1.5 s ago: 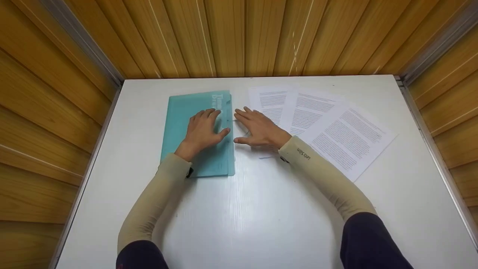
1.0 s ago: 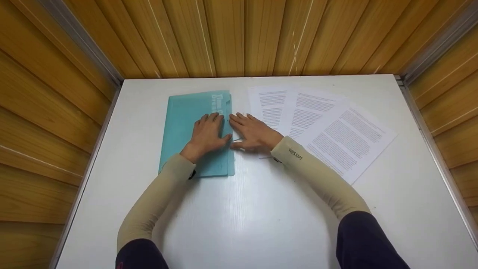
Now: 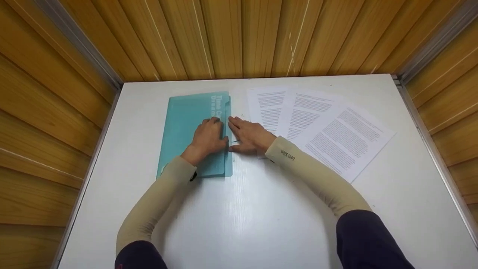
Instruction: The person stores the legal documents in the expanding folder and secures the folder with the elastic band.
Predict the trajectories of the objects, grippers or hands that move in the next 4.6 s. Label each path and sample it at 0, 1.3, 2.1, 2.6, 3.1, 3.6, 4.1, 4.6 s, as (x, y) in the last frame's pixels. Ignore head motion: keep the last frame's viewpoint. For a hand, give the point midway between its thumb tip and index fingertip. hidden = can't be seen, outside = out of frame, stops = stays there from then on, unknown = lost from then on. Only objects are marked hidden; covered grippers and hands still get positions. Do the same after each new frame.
left hand: (228, 133) (218, 135) (212, 139) (200, 130) (184, 126) (172, 124) (180, 126) (182, 125)

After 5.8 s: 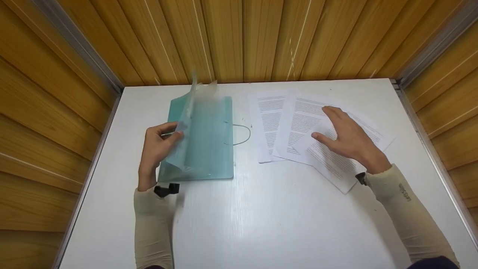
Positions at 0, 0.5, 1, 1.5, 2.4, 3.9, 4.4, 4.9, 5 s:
right hand: (321, 124) (345, 129) (369, 138) (381, 153) (378, 153) (387, 144) (386, 143) unknown

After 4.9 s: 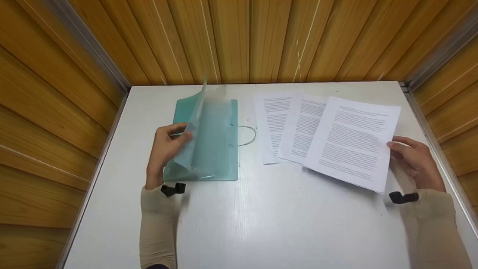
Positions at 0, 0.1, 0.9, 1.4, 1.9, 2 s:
white printed document: (349, 143) (347, 142) (334, 135) (321, 130) (310, 123) (309, 121)

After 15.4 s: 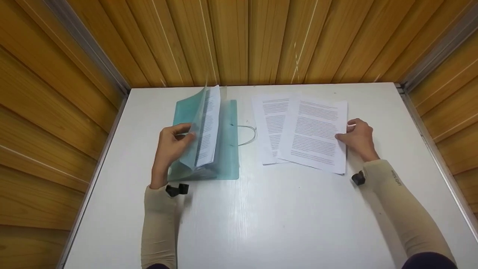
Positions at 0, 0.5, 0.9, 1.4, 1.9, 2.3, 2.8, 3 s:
white printed document: (314, 134) (316, 131) (318, 126) (319, 122) (313, 120) (307, 118) (299, 117) (295, 117)
right hand: (347, 132) (351, 130) (352, 129) (352, 125) (347, 122) (341, 120) (333, 118) (329, 118)

